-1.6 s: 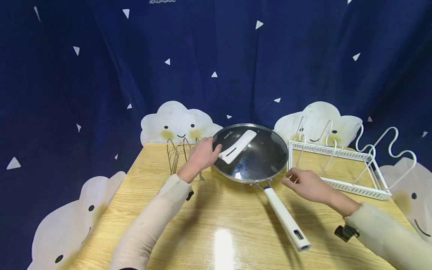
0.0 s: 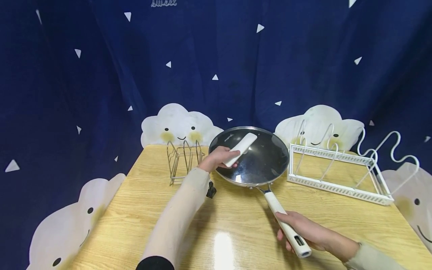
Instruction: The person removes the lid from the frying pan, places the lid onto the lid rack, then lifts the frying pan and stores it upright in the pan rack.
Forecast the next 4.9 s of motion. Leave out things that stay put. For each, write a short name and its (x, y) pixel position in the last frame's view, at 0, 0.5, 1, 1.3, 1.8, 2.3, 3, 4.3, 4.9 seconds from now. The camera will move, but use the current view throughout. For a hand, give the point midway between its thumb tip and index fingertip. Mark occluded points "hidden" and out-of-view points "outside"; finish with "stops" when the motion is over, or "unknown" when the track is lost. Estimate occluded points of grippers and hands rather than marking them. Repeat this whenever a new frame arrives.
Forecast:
glass lid with white handle: (248, 154) (248, 154) (248, 154) (249, 154) (249, 154) (248, 154) (245, 148) (217, 117) (194, 114)
left hand: (240, 154) (241, 155) (241, 155) (242, 155) (243, 154) (242, 155) (241, 151) (218, 134) (199, 134)
right hand: (277, 218) (277, 218) (278, 220) (278, 220) (279, 220) (278, 218) (284, 202) (264, 170) (248, 165)

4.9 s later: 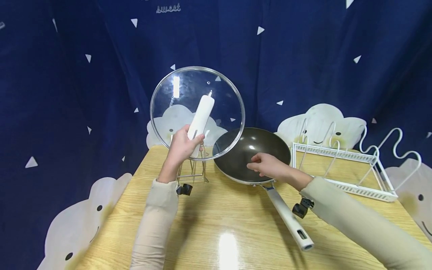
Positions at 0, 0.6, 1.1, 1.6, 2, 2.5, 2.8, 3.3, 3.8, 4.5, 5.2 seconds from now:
glass lid with white handle: (198, 113) (175, 109) (161, 107) (150, 112) (151, 115) (156, 117) (157, 120) (164, 125) (169, 129) (174, 136) (175, 137)
left hand: (203, 133) (188, 129) (179, 129) (173, 134) (173, 136) (177, 139) (177, 141) (182, 143) (186, 145) (190, 150) (191, 149)
right hand: (251, 163) (233, 161) (222, 160) (211, 152) (206, 151) (201, 157) stops

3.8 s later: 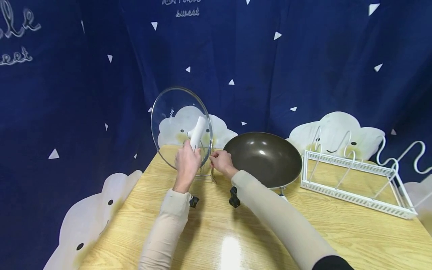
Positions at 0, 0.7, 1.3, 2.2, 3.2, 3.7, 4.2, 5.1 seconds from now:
glass lid with white handle: (182, 130) (186, 137) (187, 138) stops

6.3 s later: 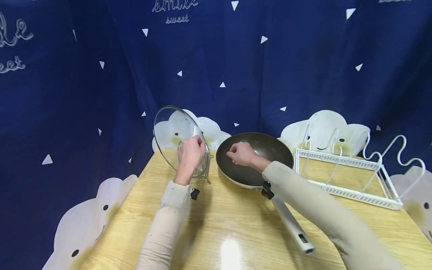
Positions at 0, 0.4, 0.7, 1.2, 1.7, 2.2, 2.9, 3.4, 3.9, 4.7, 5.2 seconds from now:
left hand: (205, 144) (223, 151) (234, 162) (254, 187) (267, 198) (279, 200) (285, 194) (290, 195) (285, 194) stops
right hand: (230, 155) (251, 167) (266, 180) (287, 199) (293, 215) (290, 228) (287, 229) (284, 226) (281, 229) (279, 232) (279, 235)

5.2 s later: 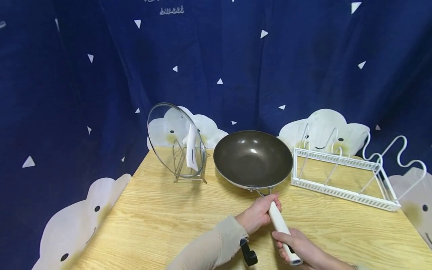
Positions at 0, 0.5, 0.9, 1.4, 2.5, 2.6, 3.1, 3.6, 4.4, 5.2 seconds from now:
white frying pan with dark interior: (253, 160) (253, 157) (253, 150) (253, 143) (266, 118) (269, 114) (282, 108) (289, 106) (302, 101) (325, 104)
left hand: (280, 196) (283, 196) (284, 193) (281, 186) (296, 180) (298, 180) (311, 181) (319, 175) (327, 181) (343, 183)
right hand: (277, 239) (277, 241) (277, 241) (278, 236) (282, 229) (283, 229) (292, 231) (303, 233) (304, 229) (318, 233)

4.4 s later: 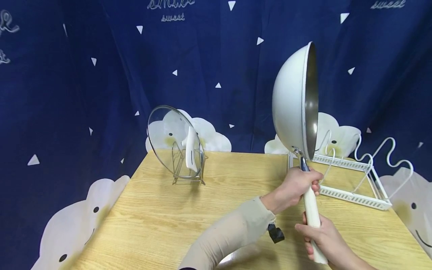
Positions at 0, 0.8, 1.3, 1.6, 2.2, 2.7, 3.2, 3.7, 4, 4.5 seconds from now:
white frying pan with dark interior: (296, 103) (318, 106) (329, 105) (335, 109) (339, 119) (340, 127) (334, 137) (329, 142) stops
left hand: (320, 179) (336, 180) (342, 179) (347, 182) (353, 186) (357, 191) (352, 197) (348, 198) (346, 195) (346, 194)
right hand: (300, 225) (313, 228) (319, 228) (325, 232) (333, 236) (339, 237) (337, 239) (336, 239) (334, 235) (330, 232)

